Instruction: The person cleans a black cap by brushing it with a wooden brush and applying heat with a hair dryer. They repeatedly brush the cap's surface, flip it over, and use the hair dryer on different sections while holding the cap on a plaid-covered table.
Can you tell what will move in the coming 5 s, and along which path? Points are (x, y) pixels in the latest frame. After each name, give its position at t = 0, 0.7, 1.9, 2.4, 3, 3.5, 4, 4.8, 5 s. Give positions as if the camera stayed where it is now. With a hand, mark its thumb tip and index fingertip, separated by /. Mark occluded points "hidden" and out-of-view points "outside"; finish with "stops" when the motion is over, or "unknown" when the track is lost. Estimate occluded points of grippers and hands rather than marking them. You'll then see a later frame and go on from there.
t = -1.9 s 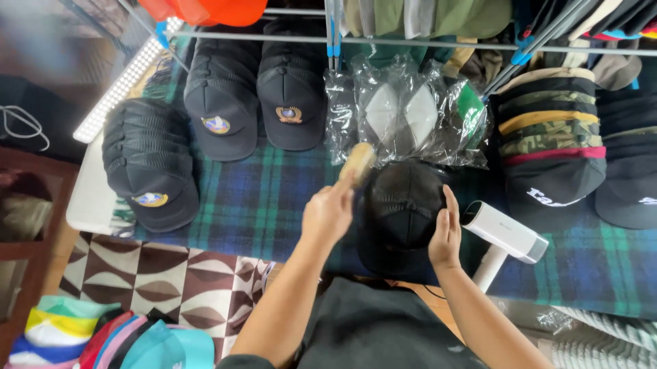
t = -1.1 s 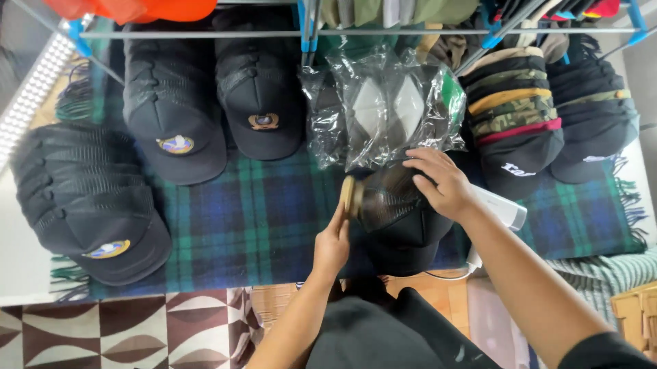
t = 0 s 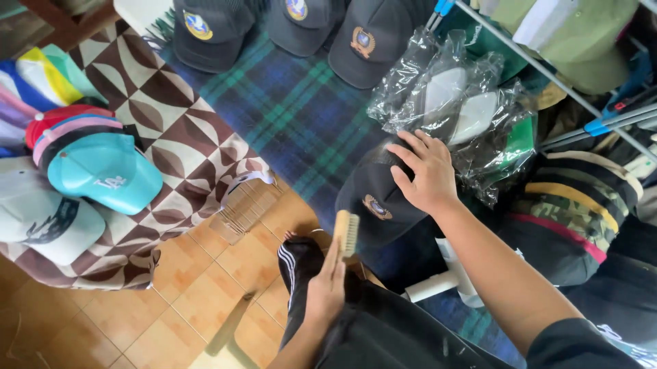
wooden brush: (343, 242) (427, 272) (397, 154) (406, 160) (390, 267) (290, 236) (325, 169) (332, 165) (340, 154)
white hair dryer: (454, 275) (454, 275) (454, 275) (454, 275) (454, 275) (454, 275) (465, 273) (461, 273) (458, 231)
left hand: (340, 259)/(335, 233) (422, 302)/(425, 292) (388, 172)/(397, 157) (395, 182)/(403, 159) (383, 287)/(394, 269) (298, 259)/(286, 240) (336, 192)/(332, 190) (324, 170)/(324, 159) (350, 152)/(357, 142)
right hand: (395, 166)/(389, 148) (397, 164)/(388, 149) (462, 157)/(472, 124) (456, 159)/(465, 126) (429, 157)/(417, 151) (451, 298)/(439, 292) (431, 281)/(433, 294) (423, 284)/(427, 286) (418, 261)/(429, 261)

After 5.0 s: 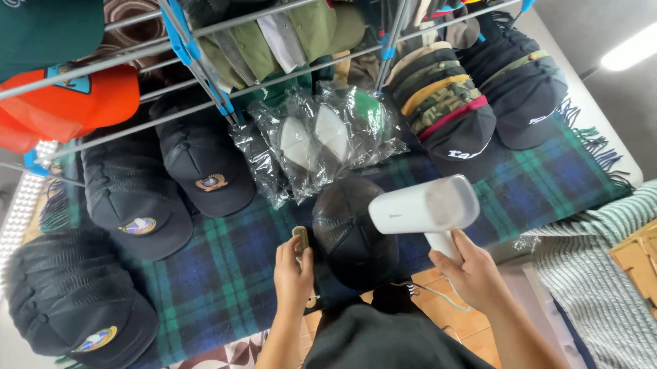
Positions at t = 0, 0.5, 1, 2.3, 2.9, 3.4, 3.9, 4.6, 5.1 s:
black mesh cap: (354, 232) (363, 230) (364, 223) (360, 227) (367, 228) (366, 239) (366, 234) (362, 222) (354, 229)
white hair dryer: (426, 210) (401, 177) (351, 155) (406, 204) (333, 168) (272, 215) (289, 192) (411, 151) (436, 194)
left hand: (307, 250)/(300, 237) (357, 225)/(339, 200) (345, 216)/(329, 197) (345, 219)/(327, 200) (346, 259)/(322, 235) (345, 278)/(330, 253) (340, 279)/(330, 259) (338, 263)/(328, 252) (338, 263)/(334, 270)
right hand: (435, 254)/(438, 241) (427, 217)/(427, 188) (391, 178)/(374, 151) (437, 227)/(428, 200) (359, 179)/(357, 156) (291, 224)/(294, 204) (311, 208)/(312, 181) (430, 171)/(429, 165) (449, 216)/(442, 217)

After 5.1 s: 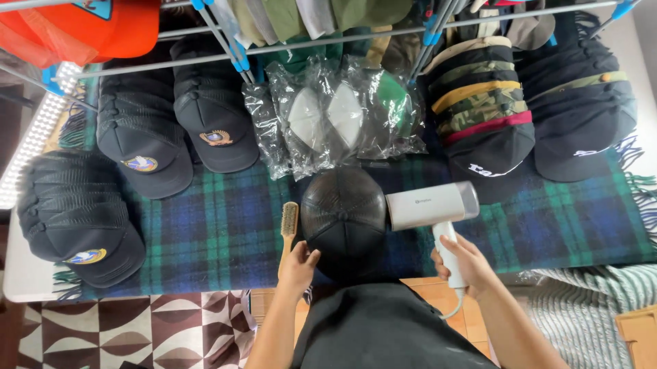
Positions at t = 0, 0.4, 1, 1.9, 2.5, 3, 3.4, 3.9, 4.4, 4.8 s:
black mesh cap: (344, 220) (341, 221) (348, 211) (348, 207) (338, 206) (333, 208) (332, 203) (352, 210) (375, 215) (377, 214)
white hair dryer: (434, 210) (435, 211) (434, 202) (394, 182) (395, 192) (386, 158) (403, 247) (396, 301) (368, 295) (369, 301)
left hand: (317, 250)/(312, 255) (324, 255)/(319, 265) (391, 246)/(395, 246) (350, 238)/(322, 177) (339, 247)/(317, 179) (338, 247)/(317, 179) (334, 224)/(320, 180) (334, 223)/(320, 181) (373, 213)/(370, 178) (374, 210)/(368, 176)
right hand: (439, 237)/(433, 235) (445, 239)/(434, 234) (445, 236)/(436, 226) (398, 231)/(417, 200) (379, 239)/(415, 218) (378, 207)/(410, 186) (380, 292)/(416, 281) (370, 326)/(369, 335) (339, 305)/(341, 304) (342, 314)/(343, 306)

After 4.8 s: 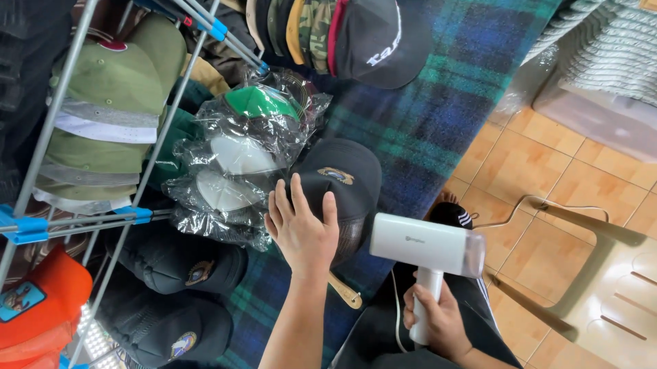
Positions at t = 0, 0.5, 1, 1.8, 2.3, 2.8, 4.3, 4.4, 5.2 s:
black mesh cap: (337, 193) (331, 191) (325, 181) (308, 169) (310, 180) (320, 191) (335, 206) (332, 207) (340, 219)
white hair dryer: (427, 249) (429, 211) (423, 195) (341, 115) (329, 100) (307, 116) (388, 107) (389, 107) (393, 119)
left hand: (329, 194)/(295, 176) (330, 194)/(295, 175) (328, 191)/(294, 173) (318, 176)/(295, 167) (324, 185)/(295, 168) (327, 190)/(296, 171) (357, 203)/(338, 173) (352, 196)/(328, 170) (299, 235)/(282, 223)
right hand: (417, 284)/(414, 276) (427, 245)/(423, 245) (438, 230)/(425, 232) (380, 129)/(382, 137) (370, 121)/(377, 114) (349, 135)/(346, 118) (399, 128)/(409, 133) (400, 130)/(408, 137) (392, 187)/(381, 181)

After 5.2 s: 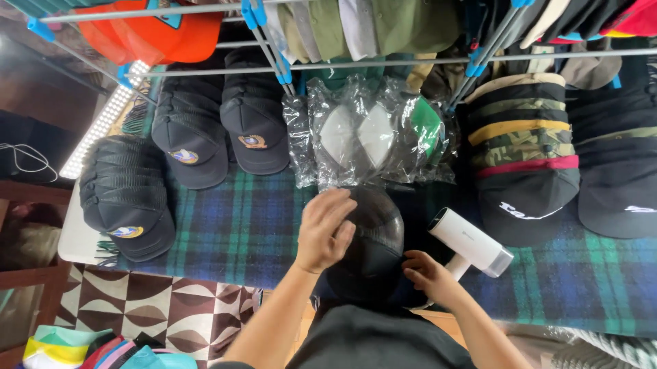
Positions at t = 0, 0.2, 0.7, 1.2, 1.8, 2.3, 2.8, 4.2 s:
black mesh cap: (364, 244) (362, 242) (354, 240) (350, 237) (351, 236) (361, 238) (356, 243) (356, 251)
wooden brush: (306, 231) (306, 231) (290, 208) (303, 200) (339, 172) (313, 200) (299, 234) (291, 289)
left hand: (349, 228)/(350, 208) (305, 246)/(287, 229) (290, 237)/(288, 221) (293, 231)/(293, 205) (332, 187)/(343, 180) (299, 227)/(305, 206) (302, 262)/(296, 240) (314, 314)/(296, 300)
right hand: (408, 270)/(405, 255) (391, 276)/(392, 272) (376, 224)/(380, 201) (376, 217)/(382, 196) (375, 225)/(407, 200) (377, 212)/(391, 196) (341, 207)/(338, 191) (334, 206)/(333, 188)

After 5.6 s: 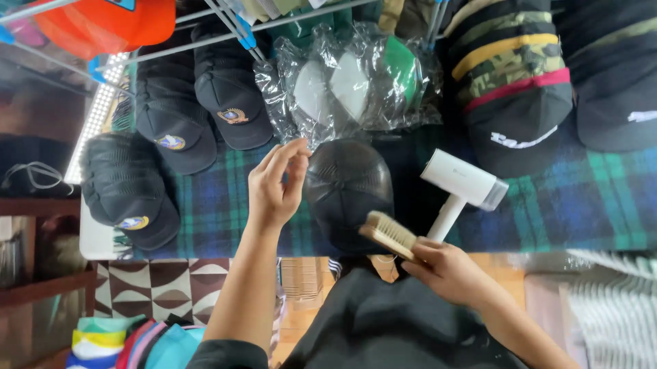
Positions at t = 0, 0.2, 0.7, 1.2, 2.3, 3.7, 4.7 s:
black mesh cap: (348, 195) (348, 195) (353, 200) (353, 201) (361, 183) (365, 202) (359, 199)
wooden brush: (397, 240) (344, 236) (371, 272) (388, 248) (394, 164) (310, 168) (416, 206)
left hand: (301, 160)/(307, 145) (288, 164)/(294, 151) (353, 175)/(353, 151) (354, 176)/(356, 152) (323, 159)/(324, 136) (322, 221)/(323, 212) (332, 234)/(318, 240)
right hand: (406, 268)/(416, 271) (363, 254)/(364, 242) (376, 289)/(369, 289) (387, 265)/(381, 267) (404, 174)/(406, 181) (316, 171)/(339, 155) (422, 216)/(415, 236)

